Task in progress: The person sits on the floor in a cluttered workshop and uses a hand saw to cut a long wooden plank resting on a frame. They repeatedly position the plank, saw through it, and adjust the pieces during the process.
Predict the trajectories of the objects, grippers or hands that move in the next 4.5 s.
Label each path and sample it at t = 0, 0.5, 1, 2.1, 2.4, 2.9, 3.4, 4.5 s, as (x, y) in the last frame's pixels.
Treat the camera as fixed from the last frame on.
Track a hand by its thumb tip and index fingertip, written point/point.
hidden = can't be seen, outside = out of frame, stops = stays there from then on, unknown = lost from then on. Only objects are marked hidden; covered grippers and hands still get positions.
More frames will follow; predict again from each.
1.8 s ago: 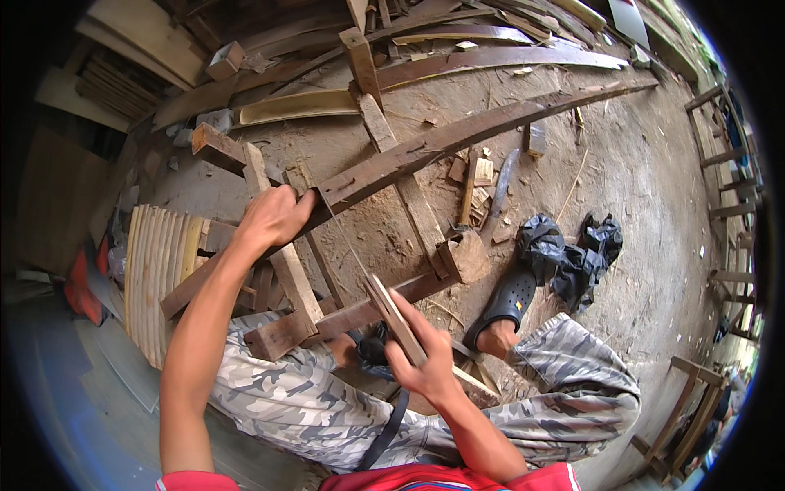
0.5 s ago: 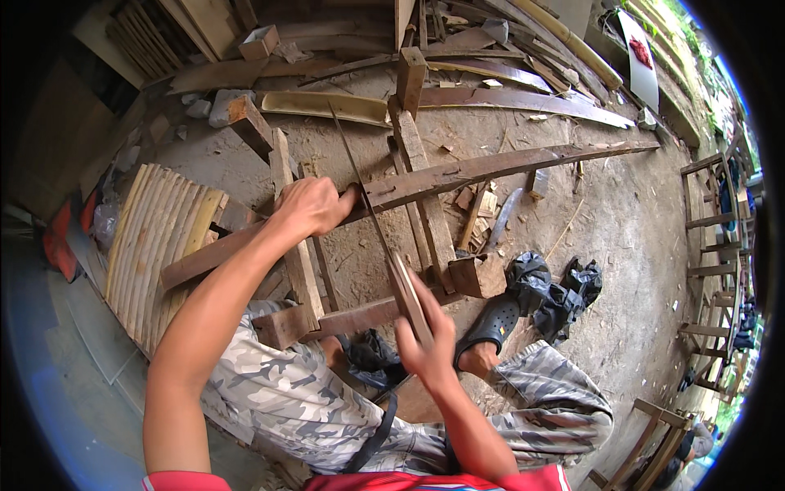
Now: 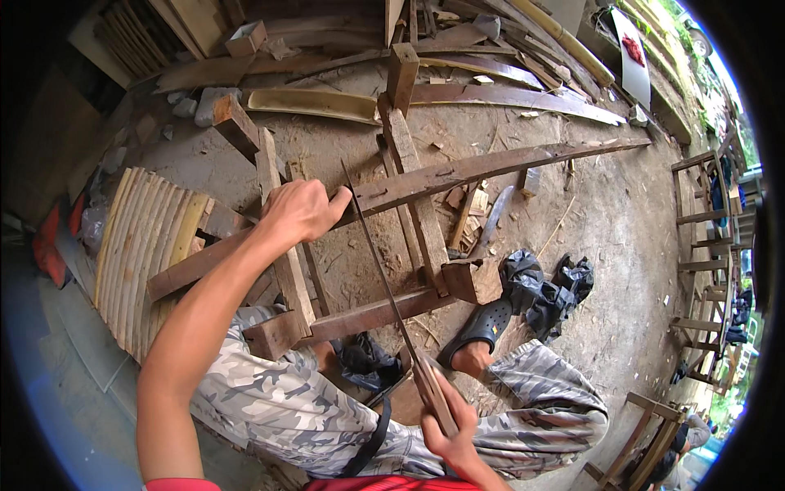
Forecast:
hand saw with wooden handle: (399, 317) (387, 298) (408, 292) (401, 313) (397, 304) (390, 312) (374, 258) (400, 305)
long dark wooden plank: (411, 187) (407, 185) (406, 184) (413, 175) (410, 183) (422, 176) (424, 174) (389, 192)
left hand: (344, 193)/(305, 219) (338, 184)/(309, 211) (346, 190)/(309, 214) (328, 228)/(304, 187) (332, 229)/(304, 198) (330, 189)/(289, 214) (324, 188)/(284, 206) (328, 181)/(305, 223)
right hand: (428, 411)/(437, 370) (411, 391)/(421, 345) (435, 395)/(446, 354) (424, 404)/(437, 371) (426, 399)/(437, 364) (410, 387)/(419, 346) (384, 317)/(389, 264) (429, 403)/(435, 366)

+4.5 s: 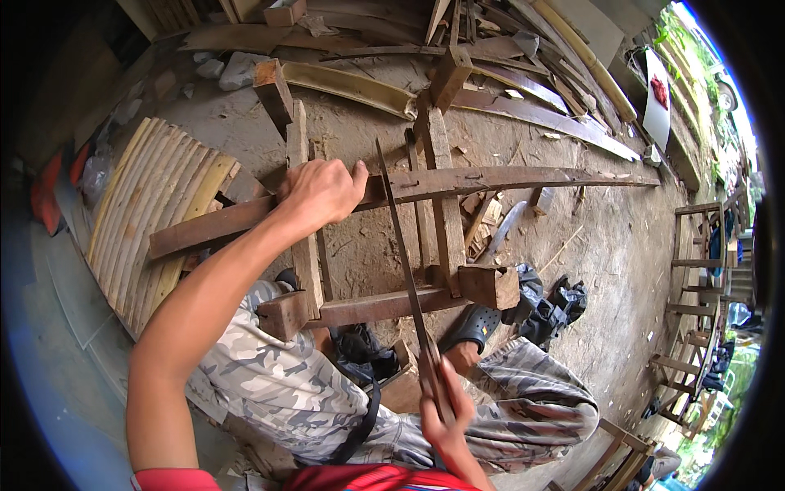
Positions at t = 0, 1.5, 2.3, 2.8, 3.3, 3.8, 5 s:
hand saw with wooden handle: (413, 297) (393, 175) (412, 276) (396, 186) (390, 169) (414, 292) (421, 324)
long dark wooden plank: (420, 185) (434, 180) (428, 182) (436, 177) (433, 178) (421, 186) (426, 186)
left hand: (362, 164)/(330, 203) (358, 159)/(327, 186) (356, 163)/(325, 194) (356, 156)/(325, 184) (363, 157)/(336, 191) (363, 163)/(337, 201) (362, 163)/(336, 202)
right hand: (428, 397)/(441, 361) (403, 246)/(416, 193) (427, 369)/(443, 321) (402, 262)/(422, 210) (410, 248)/(423, 197) (426, 385)/(441, 340) (433, 429)/(446, 393)

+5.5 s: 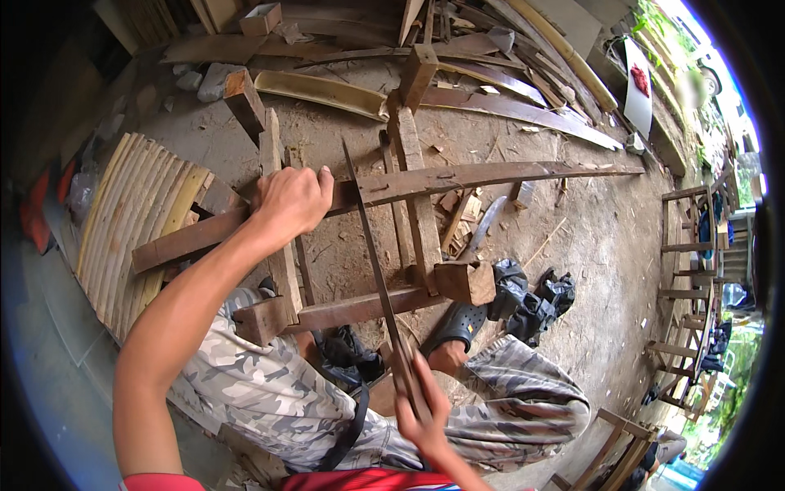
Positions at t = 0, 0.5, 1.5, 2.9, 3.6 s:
hand saw with wooden handle: (384, 295) (357, 182) (387, 285) (355, 160) (356, 164)
right hand: (404, 392)/(416, 355) (372, 264)/(385, 212) (404, 382)/(418, 335) (371, 232)/(381, 180) (369, 233)/(381, 181)

